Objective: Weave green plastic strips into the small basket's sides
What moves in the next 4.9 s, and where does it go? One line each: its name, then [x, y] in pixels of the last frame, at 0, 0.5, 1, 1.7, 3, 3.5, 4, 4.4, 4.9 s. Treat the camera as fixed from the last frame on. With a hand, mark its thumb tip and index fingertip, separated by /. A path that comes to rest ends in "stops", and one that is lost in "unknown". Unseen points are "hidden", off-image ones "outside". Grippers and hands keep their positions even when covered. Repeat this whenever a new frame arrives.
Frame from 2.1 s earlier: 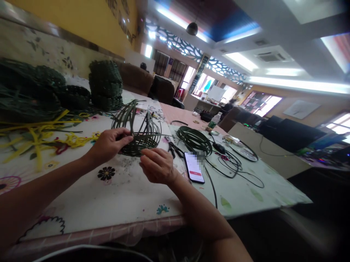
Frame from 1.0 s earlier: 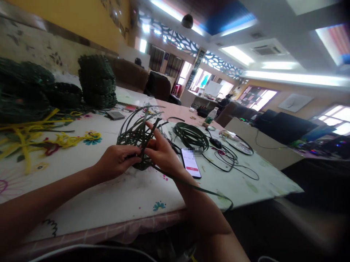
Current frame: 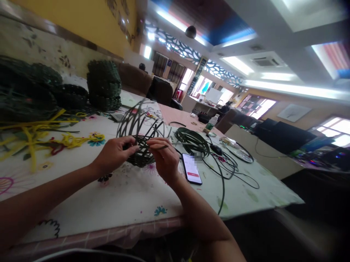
small unfinished green woven basket: [142, 140] [141, 138] [139, 138] [139, 131] [135, 132] [137, 135] stops
long green plastic strip: [212, 156] [209, 168] [210, 171] [204, 183] [207, 186] [209, 186] [213, 185] [213, 186] [215, 183]
left hand: [139, 147]/[134, 150] [138, 145]/[132, 151] [132, 138]/[129, 145] [124, 130]/[127, 127] [133, 143]/[137, 142] [136, 148]/[140, 147] [139, 153]/[141, 153] [140, 151]/[139, 154] [139, 151]/[139, 157]
right hand: [151, 146]/[150, 149] [145, 146]/[147, 154] [129, 164]/[136, 155] [145, 149]/[146, 138] [152, 143]/[148, 142] [152, 143]/[149, 145] [145, 148]/[146, 151] [143, 149]/[142, 150] [144, 154]/[142, 158]

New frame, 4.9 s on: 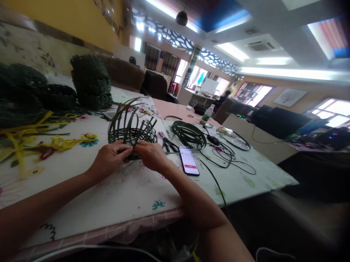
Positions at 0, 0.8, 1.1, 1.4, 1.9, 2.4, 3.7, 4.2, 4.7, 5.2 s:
small unfinished green woven basket: [131, 132] [130, 133] [127, 132] [128, 131] [125, 130] [123, 130] [127, 130] [126, 130] [125, 129] [130, 129]
long green plastic strip: [211, 173] [209, 162] [207, 163] [205, 166] [203, 170] [200, 121] [180, 134] [178, 128] [209, 107] [198, 148]
left hand: [132, 148]/[133, 154] [134, 149]/[130, 153] [133, 145]/[127, 149] [131, 145]/[125, 149] [129, 143]/[123, 148] [128, 142]/[121, 150] [128, 144]/[122, 152] [126, 142]/[121, 149] [122, 136]/[120, 141] [133, 144]/[127, 147]
right hand: [139, 151]/[137, 155] [140, 148]/[141, 150] [142, 141]/[142, 143] [140, 143]/[139, 148] [142, 140]/[142, 146] [147, 137]/[149, 142] [137, 147]/[134, 150] [132, 150]/[135, 149] [129, 149]/[136, 146] [132, 146]/[129, 142]

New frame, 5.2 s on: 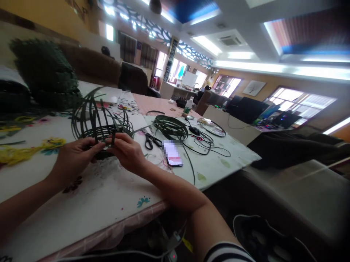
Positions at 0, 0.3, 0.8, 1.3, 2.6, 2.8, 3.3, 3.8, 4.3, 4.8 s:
small unfinished green woven basket: [102, 128] [102, 129] [98, 133] [94, 131] [95, 130] [96, 130] [99, 132] [103, 134] [97, 131] [92, 130]
long green plastic strip: [178, 140] [181, 144] [185, 162] [183, 161] [179, 169] [179, 170] [180, 171] [183, 166] [178, 164] [142, 117]
left hand: [108, 144]/[101, 149] [99, 141]/[97, 146] [92, 135]/[90, 142] [88, 134]/[88, 140] [97, 143]/[100, 125] [97, 144]/[99, 128] [104, 144]/[107, 133] [109, 150]/[106, 150] [103, 145]/[100, 147] [100, 141]/[98, 144]
right hand: [107, 146]/[104, 143] [107, 148]/[107, 142] [98, 164]/[101, 144] [109, 152]/[101, 145] [109, 152]/[103, 145] [120, 140]/[117, 138] [116, 142]/[116, 142] [126, 138]/[127, 139] [114, 145]/[112, 147] [107, 148]/[115, 140]

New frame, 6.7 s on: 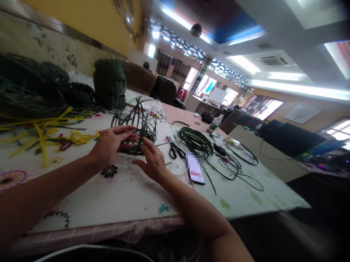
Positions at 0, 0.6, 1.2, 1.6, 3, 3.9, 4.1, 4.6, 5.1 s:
small unfinished green woven basket: [135, 131] [132, 130] [146, 132] [145, 131] [137, 129] [139, 135] [138, 133] stops
long green plastic strip: [205, 170] [210, 181] [212, 184] [209, 182] [207, 178] [192, 153] [194, 154] [181, 132] [181, 133]
left hand: [132, 132]/[135, 127] [134, 127]/[138, 123] [137, 143]/[142, 132] [139, 142]/[143, 134] [138, 145]/[143, 135] [140, 139]/[141, 139] [140, 140]/[140, 140] [142, 146]/[139, 148] [140, 143]/[138, 145]
right hand: [131, 161]/[136, 146] [142, 148]/[143, 137] [145, 147]/[151, 135] [146, 147]/[151, 139] [157, 141]/[155, 141] [157, 141]/[153, 141] [155, 141]/[152, 138] [155, 142]/[152, 142] [152, 142]/[155, 142]

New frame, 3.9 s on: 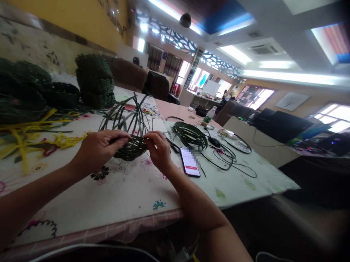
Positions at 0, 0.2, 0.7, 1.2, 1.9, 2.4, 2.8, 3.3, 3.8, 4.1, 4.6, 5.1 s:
long green plastic strip: [183, 148] [184, 148] [170, 127] [171, 128] [169, 117] [184, 90] [200, 175] [200, 172] [199, 173] [200, 170] [203, 165] [201, 176]
left hand: [127, 138]/[129, 138] [127, 139]/[128, 139] [131, 145]/[129, 147] [129, 142]/[127, 144] [128, 139]/[125, 139] [131, 147]/[129, 150] [132, 148]/[134, 149] [123, 134]/[123, 134] [121, 133]/[122, 132] [126, 137]/[130, 129] [130, 145]/[134, 132] [129, 142]/[134, 138]
right hand: [146, 138]/[143, 139] [145, 138]/[141, 136] [145, 139]/[142, 139] [142, 140]/[146, 140] [143, 138]/[143, 141] [143, 142]/[142, 148] [138, 144]/[138, 148] [126, 156]/[131, 142] [123, 155]/[126, 139] [130, 151]/[133, 134] [131, 148]/[137, 132] [133, 146]/[138, 133]

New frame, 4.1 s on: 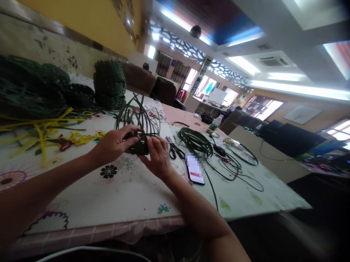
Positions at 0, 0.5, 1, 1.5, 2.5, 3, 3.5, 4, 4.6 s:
small unfinished green woven basket: [138, 131] [141, 131] [140, 130] [142, 129] [146, 129] [149, 131] [142, 130] [142, 132] [145, 133]
long green plastic strip: [208, 177] [210, 173] [208, 183] [211, 178] [210, 185] [207, 187] [190, 171] [186, 173] [187, 169]
left hand: [138, 139]/[141, 131] [139, 147]/[144, 135] [139, 143]/[144, 141] [137, 145]/[140, 144] [144, 149]/[149, 135] [139, 148]/[152, 145] [139, 144]/[143, 136] [137, 144]/[142, 137] [141, 148]/[146, 144]
right hand: [139, 152]/[144, 137] [141, 150]/[148, 134] [142, 148]/[148, 136] [141, 149]/[147, 139] [141, 149]/[146, 140] [136, 154]/[141, 145] [140, 154]/[140, 144] [158, 142]/[154, 144] [150, 144]/[149, 148]

